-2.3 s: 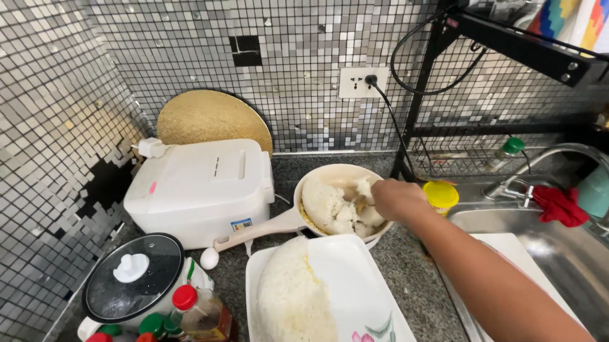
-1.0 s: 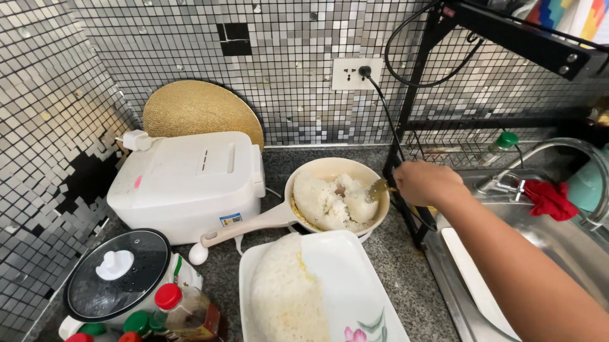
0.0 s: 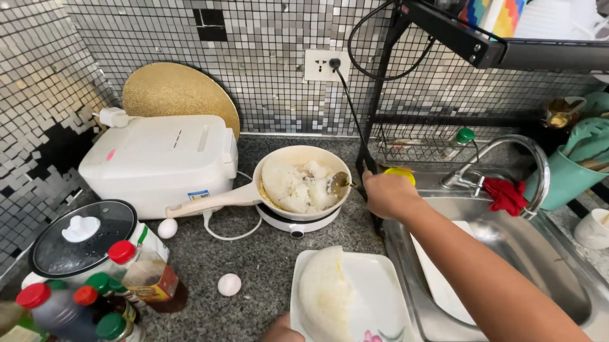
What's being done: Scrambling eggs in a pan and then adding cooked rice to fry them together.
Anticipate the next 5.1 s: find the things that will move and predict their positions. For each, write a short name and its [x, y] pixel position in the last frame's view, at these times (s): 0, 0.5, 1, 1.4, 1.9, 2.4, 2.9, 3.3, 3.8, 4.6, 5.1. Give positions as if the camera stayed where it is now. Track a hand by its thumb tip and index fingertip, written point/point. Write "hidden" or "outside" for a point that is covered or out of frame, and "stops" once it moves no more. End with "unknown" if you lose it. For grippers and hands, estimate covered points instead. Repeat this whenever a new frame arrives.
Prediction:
gold metal spoon: [344, 183] [335, 166] [303, 176] [316, 178] hidden hidden hidden [282, 171] [295, 166] [289, 176] [298, 153]
right hand: [377, 196]/[373, 184] [367, 166]/[363, 160] [324, 186]/[326, 187] [337, 181]/[342, 179] [283, 162]/[285, 164] [268, 170]/[275, 167] [268, 164]/[274, 165] [296, 168]/[299, 168] [317, 162]/[321, 160] [301, 176]/[302, 173] [312, 150]/[317, 144]

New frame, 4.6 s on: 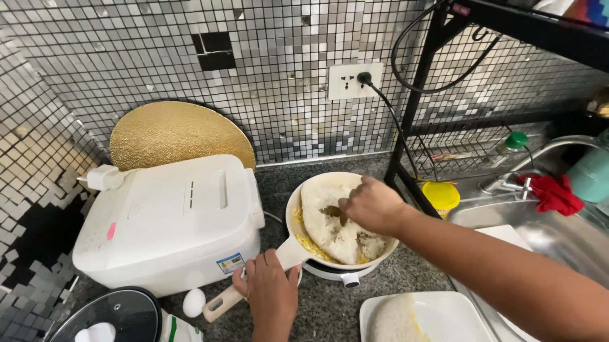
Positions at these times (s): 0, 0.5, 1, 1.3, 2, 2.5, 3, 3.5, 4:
gold metal spoon: [336, 212] [343, 181] [335, 191] [339, 194] [348, 201] [358, 202] [350, 200] [354, 222] [341, 222]
right hand: [352, 210]/[351, 205] [361, 177]/[364, 168] [359, 185]/[362, 178] [341, 202]/[347, 198] [378, 196]/[381, 191] [397, 205]/[390, 204] [376, 203]/[377, 203] [378, 222]/[375, 217] [372, 211]/[370, 209]

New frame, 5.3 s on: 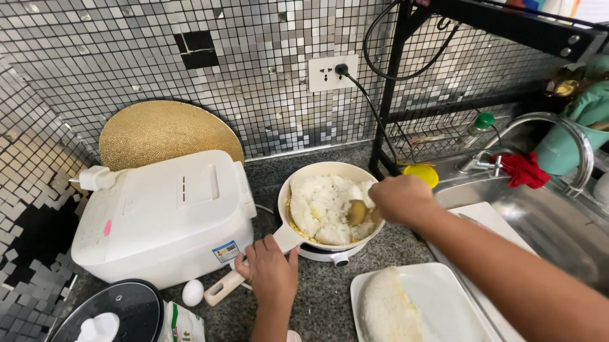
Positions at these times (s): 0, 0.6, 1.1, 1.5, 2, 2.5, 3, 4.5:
gold metal spoon: [358, 212] [351, 224] [352, 209] [348, 213] [344, 217] [312, 182] hidden [323, 215]
left hand: [296, 251]/[272, 242] [296, 252]/[273, 244] [296, 253]/[272, 242] [290, 261]/[272, 243] [276, 265]/[269, 240] [284, 262]/[270, 240] [291, 254]/[271, 238] [288, 257]/[267, 241]
right hand: [388, 208]/[385, 203] [390, 211]/[377, 210] [378, 202]/[374, 201] [352, 219]/[355, 211] [369, 209]/[365, 207] [343, 180]/[335, 179] [312, 226]/[320, 222] [361, 213]/[349, 211]

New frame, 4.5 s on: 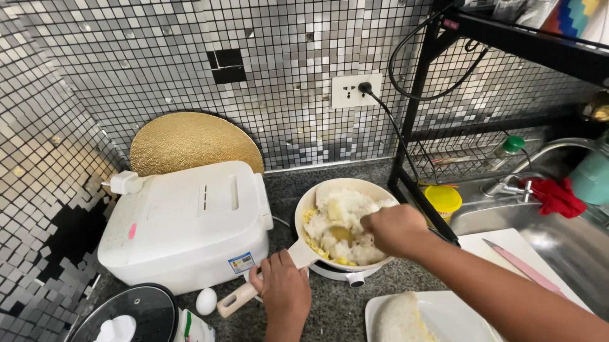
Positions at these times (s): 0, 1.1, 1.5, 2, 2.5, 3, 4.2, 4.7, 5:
gold metal spoon: [342, 231] [335, 220] [350, 216] [353, 204] [354, 193] [339, 185] [360, 186] [349, 194] [350, 200]
right hand: [381, 232]/[369, 229] [373, 226]/[361, 220] [390, 209]/[376, 204] [347, 216]/[348, 213] [383, 191]/[379, 192] [361, 174]/[361, 179] [387, 188]/[389, 185] [360, 199]/[377, 187] [367, 199]/[372, 191]

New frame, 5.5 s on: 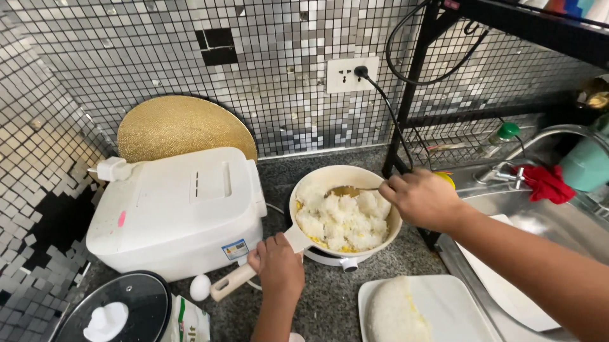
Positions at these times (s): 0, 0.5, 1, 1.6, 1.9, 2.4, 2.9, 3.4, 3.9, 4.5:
gold metal spoon: [348, 191] [360, 197] [346, 207] [366, 224] [341, 219] [337, 215] [343, 204] [351, 220] [354, 220] [365, 223]
left hand: [299, 258]/[282, 240] [293, 263]/[281, 242] [289, 263]/[282, 244] [304, 257]/[283, 246] [305, 257]/[283, 246] [300, 254]/[278, 237] [356, 272]/[334, 273] [356, 266]/[345, 281] [357, 267]/[345, 280] [319, 258]/[307, 255]
right hand: [400, 202]/[391, 191] [408, 208]/[399, 200] [371, 209]/[366, 207] [403, 221]/[400, 221] [378, 219]/[368, 219] [370, 215]/[363, 216] [387, 221]/[371, 214] [398, 238]/[379, 228] [398, 239]/[380, 228] [399, 228]/[393, 226]

